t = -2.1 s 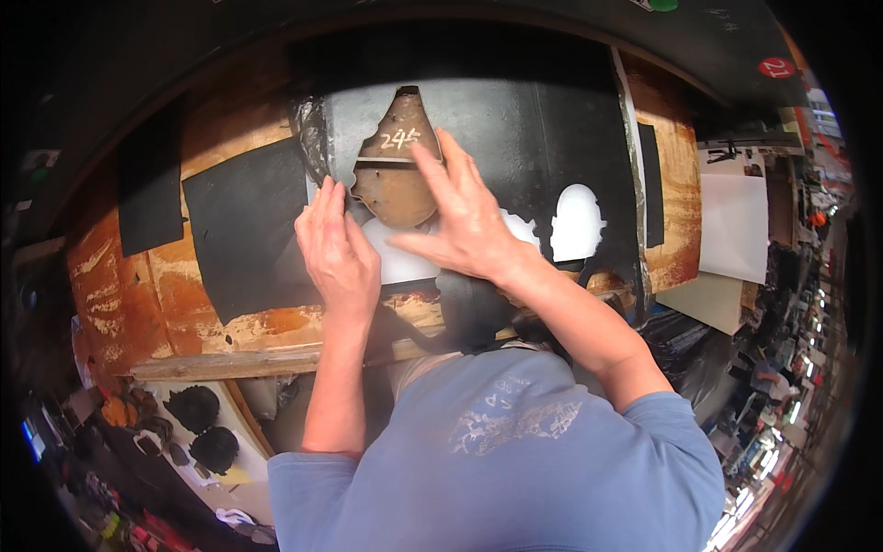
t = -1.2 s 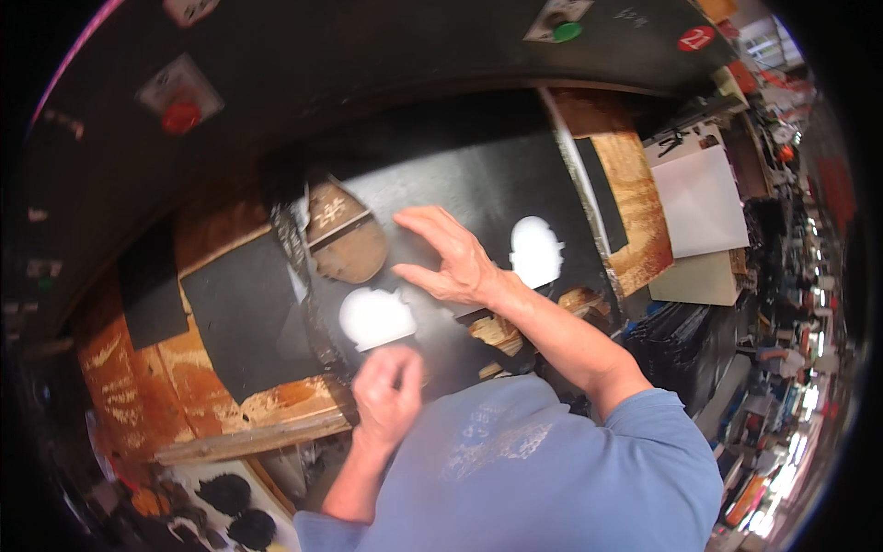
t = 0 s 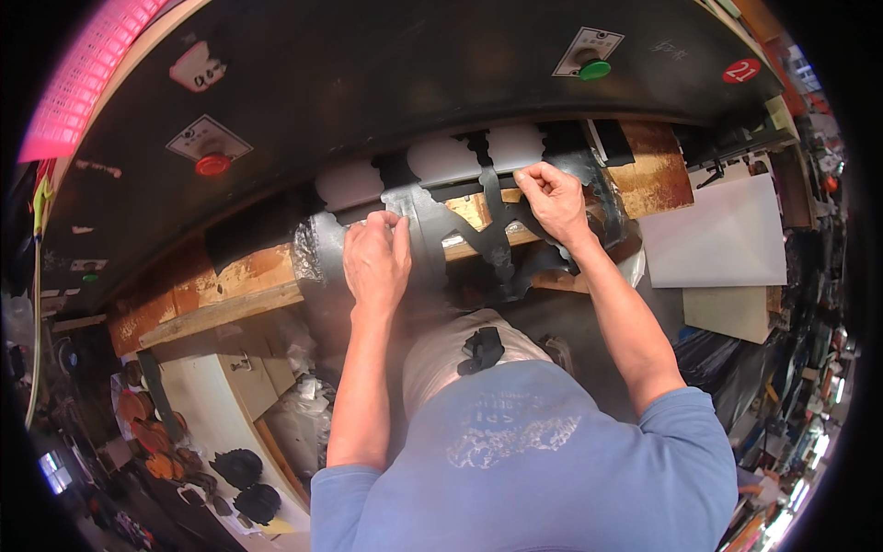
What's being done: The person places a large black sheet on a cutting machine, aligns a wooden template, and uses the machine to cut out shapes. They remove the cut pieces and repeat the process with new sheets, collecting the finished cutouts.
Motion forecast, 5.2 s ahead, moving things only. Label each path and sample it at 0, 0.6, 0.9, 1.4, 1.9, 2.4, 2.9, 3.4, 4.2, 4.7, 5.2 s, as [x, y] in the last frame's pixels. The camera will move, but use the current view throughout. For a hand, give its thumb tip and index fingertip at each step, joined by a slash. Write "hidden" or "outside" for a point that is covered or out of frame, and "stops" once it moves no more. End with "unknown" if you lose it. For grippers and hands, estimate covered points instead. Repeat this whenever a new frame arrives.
brown cutting die marked 245: [340, 126] [340, 126] [374, 102] [410, 107] [409, 113] [409, 113] [409, 113] [409, 113] [474, 98] [473, 95] [483, 103]
large black sheet: [439, 214] [436, 189] [467, 140] [449, 161] [437, 151] [444, 215] [437, 223] [420, 172] [442, 161] [442, 148] [417, 207]
worn wooden sliding table: [414, 241] [381, 243] [377, 241] [377, 241] [384, 252] [434, 231] [439, 234] [418, 235] [413, 235] [413, 235] [424, 238]
left hand: [403, 222]/[395, 224] [354, 202]/[346, 190] [329, 174]/[319, 148] [330, 174]/[324, 150] [409, 252]/[404, 244] [398, 228]/[388, 219] [392, 229]/[385, 216] [372, 216]/[368, 205] [368, 164]/[359, 132] [371, 194]/[371, 170] [406, 238]/[408, 224]
right hand: [518, 174]/[520, 179] [340, 163]/[347, 111] [371, 143]/[378, 96] [413, 153]/[411, 100] [484, 80]/[494, 72] [525, 147]/[528, 153] [508, 183]/[514, 189] [431, 151]/[444, 107] [467, 144]/[472, 93] [471, 138]/[472, 88] [526, 57]/[533, 44]

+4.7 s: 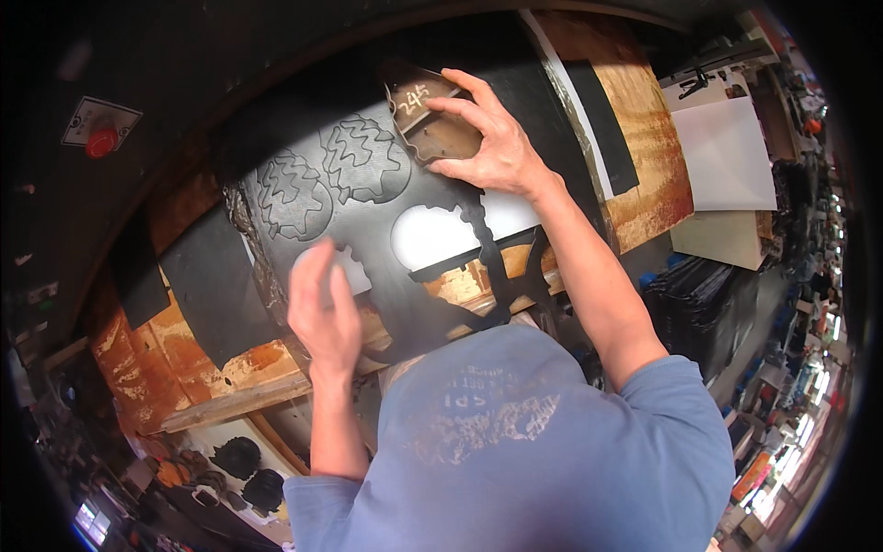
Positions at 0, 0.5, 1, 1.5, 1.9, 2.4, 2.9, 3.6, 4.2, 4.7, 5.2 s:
brown cutting die marked 245: [432, 116] [450, 145] [450, 145] [450, 145] [450, 145] [421, 141] [504, 110] [513, 110] hidden hidden [525, 120]
large black sheet: [407, 190] [393, 261] [419, 266] [407, 253] [441, 211] [428, 204] [432, 204] [421, 197] [461, 230] [466, 238] [445, 214]
worn wooden sliding table: [400, 304] [409, 303] [439, 283] [435, 262] [445, 285] [445, 286] [445, 286] [439, 289] [463, 267] [482, 274] [450, 278]
left hand: [341, 270]/[333, 246] [391, 300]/[389, 294] [386, 285]/[375, 281] [363, 252]/[335, 244] [379, 301]/[347, 289] [348, 190]/[330, 163] [353, 196]/[340, 167] [441, 306]/[444, 299] [440, 276]/[436, 274] [455, 273]/[441, 280] [453, 287]/[443, 296]
right hand: [438, 167]/[429, 105] [506, 81]/[515, 60] [505, 229]/[511, 223] [505, 215]/[520, 186] [535, 263]/[541, 241] [415, 195]/[427, 119] [502, 163]/[518, 98] [495, 157]/[526, 79] [575, 162]/[578, 164] [546, 218]/[553, 218] [545, 227]/[550, 227]

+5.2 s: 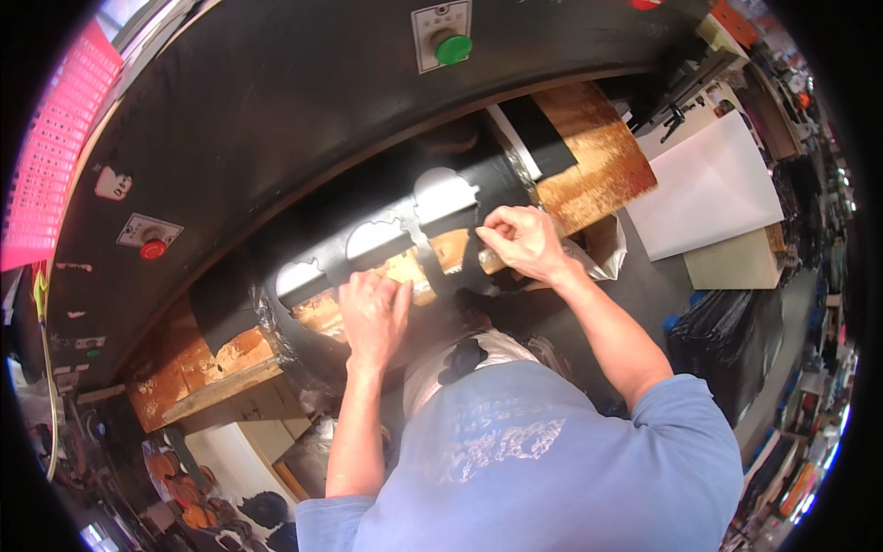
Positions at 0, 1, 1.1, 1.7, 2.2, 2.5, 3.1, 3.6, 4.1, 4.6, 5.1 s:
brown cutting die marked 245: [448, 138] [521, 104] [549, 116] [559, 130] stops
large black sheet: [400, 228] [387, 228] [377, 232] [348, 243] [349, 245] [349, 244] [345, 240] [352, 254] [357, 240] [359, 238] [357, 230]
worn wooden sliding table: [400, 276] [302, 294] stops
bunch of black cutout pieces: hidden hidden hidden hidden hidden [287, 237] [283, 222] [284, 229] [338, 201] [329, 202] [330, 204]
left hand: [405, 286]/[395, 294] [253, 250]/[243, 248] [258, 248]/[244, 244] [264, 234]/[252, 229] [259, 221]/[257, 225] [259, 214]/[258, 215] [261, 202]/[263, 196] [251, 204]/[257, 205] [275, 207]/[285, 211] [299, 189]/[297, 186] [301, 190]/[303, 185]
right hand: [482, 226]/[489, 227] [517, 130]/[535, 114] [544, 138]/[562, 123] [316, 186]/[315, 176] [288, 201]/[288, 194] [277, 220]/[279, 187] [278, 216]/[279, 181] [295, 222]/[300, 215] [332, 185]/[332, 178] [325, 190]/[323, 166] [327, 207]/[329, 195]

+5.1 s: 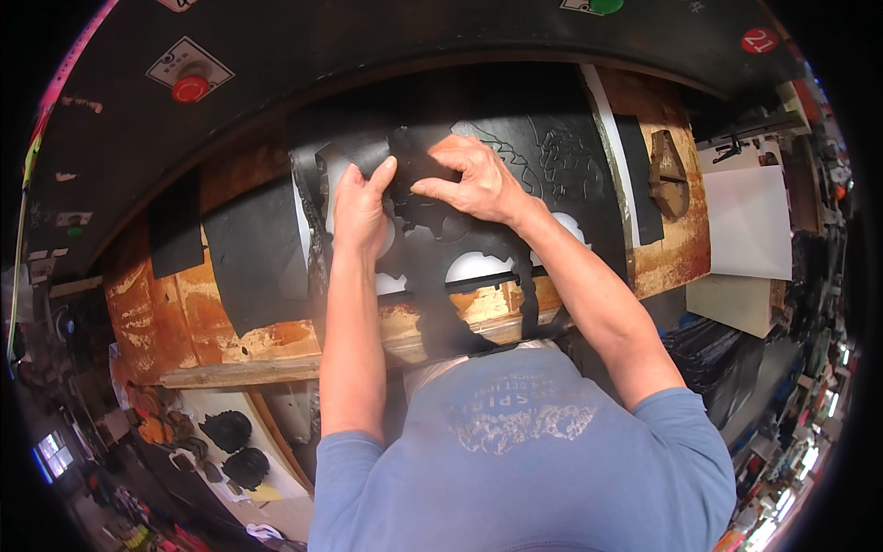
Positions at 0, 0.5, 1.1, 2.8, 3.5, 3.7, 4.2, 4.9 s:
large black sheet: [462, 237] [474, 235] [474, 235] [482, 225] [500, 237] [501, 239] [474, 194] [492, 233]
bunch of black cutout pieces: [424, 186] [493, 152] [503, 157] [496, 164] [578, 159] [561, 162] [562, 156] [632, 159]
left hand: [387, 158]/[386, 149] [384, 199]/[375, 179] [431, 157]/[435, 153] [473, 140]/[469, 127] [478, 164]/[480, 164] [496, 153]/[500, 156] [525, 141]/[524, 135] [499, 165]/[479, 152]
right hand: [421, 192]/[423, 173] [500, 140]/[491, 134] [486, 142]/[492, 118] [475, 171]/[481, 136] [578, 157]/[573, 137] [556, 150]/[565, 131] [555, 149]/[569, 129] [635, 156]/[634, 145]

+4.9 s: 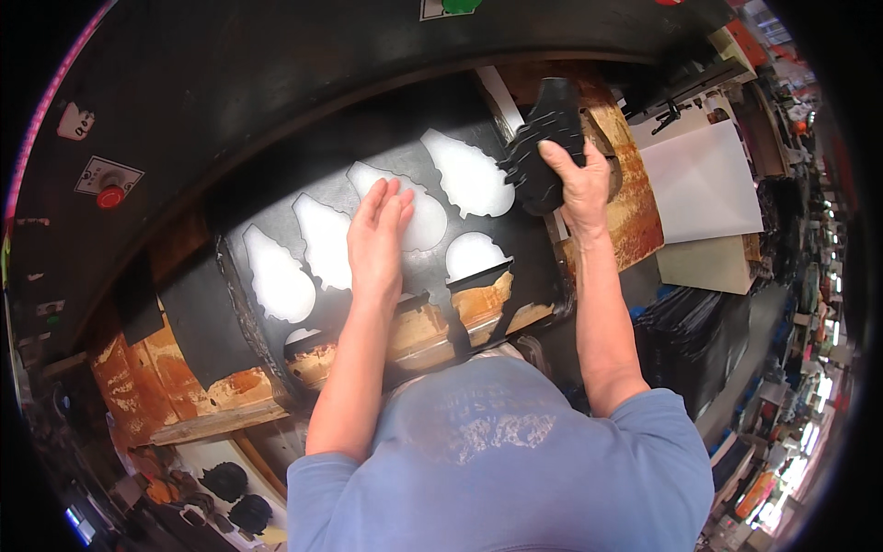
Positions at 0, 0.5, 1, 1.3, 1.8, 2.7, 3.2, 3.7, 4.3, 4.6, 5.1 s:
brown cutting die marked 245: [602, 155] [602, 155] hidden hidden hidden [577, 132] [590, 139] [590, 132] [390, 219] [304, 243] [297, 237]
large black sheet: [414, 255] [375, 265] [375, 265] [375, 265] [375, 265] [375, 265] [392, 244] [389, 217] [354, 240] [371, 237] [373, 237]
bunch of black cutout pieces: [544, 149] [434, 205] [215, 436] [248, 482] [228, 473] [224, 480] stops
left hand: [395, 191]/[384, 179] [397, 230]/[402, 205] [223, 451]/[214, 442] [246, 494]/[243, 491] [224, 486]/[224, 487] [343, 267]/[342, 236] [459, 246]/[460, 222] [512, 304]/[519, 283] [293, 290]/[275, 271] [298, 296]/[274, 276] [316, 328]/[290, 295]
right hand: [538, 146]/[538, 134] [443, 198]/[431, 173] [439, 165]/[433, 153] [449, 146]/[447, 131] [455, 142]/[456, 124] [552, 133]/[571, 116] [573, 156]/[607, 133] [575, 150]/[597, 131] [439, 232]/[382, 187] [353, 218]/[296, 230] [337, 279]/[317, 205]

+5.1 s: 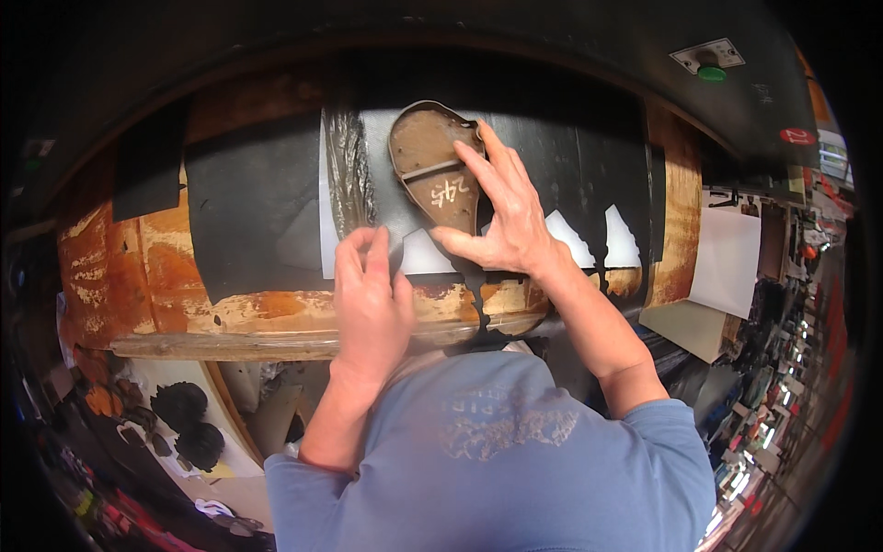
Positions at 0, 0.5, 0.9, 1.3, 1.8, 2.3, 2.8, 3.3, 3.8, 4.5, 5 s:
brown cutting die marked 245: [436, 168] [431, 170] [433, 168] [442, 175] [442, 175] [442, 175] [442, 175] [425, 206] [487, 181] [507, 235] hidden
large black sheet: [504, 193] [504, 193] [504, 193] [502, 203] [519, 182] [507, 196] [480, 206] [478, 246] [451, 235] [488, 251] [490, 252]
worn wooden sliding table: [414, 304] [414, 304] [414, 304] [435, 285] [503, 214] [492, 202] [433, 256] [415, 330] [415, 330] [453, 302] [476, 291]
left hand: [391, 273]/[382, 227] [367, 258]/[370, 226] [357, 249]/[345, 212] [446, 308]/[441, 318] [454, 214]/[436, 232] [458, 200]/[433, 219] [436, 263]/[420, 270] [348, 230]/[340, 199] [356, 224]/[351, 198] [443, 309]/[442, 308] [445, 287]/[432, 292]
right hand: [441, 228]/[461, 142] [445, 251]/[448, 153] [435, 250]/[446, 151] [537, 205]/[557, 172] [635, 181]/[629, 181] [594, 191]/[595, 192] [512, 193]/[520, 170] [421, 240]/[431, 163] [464, 219]/[492, 170] [611, 213]/[620, 201] [553, 257]/[555, 256]

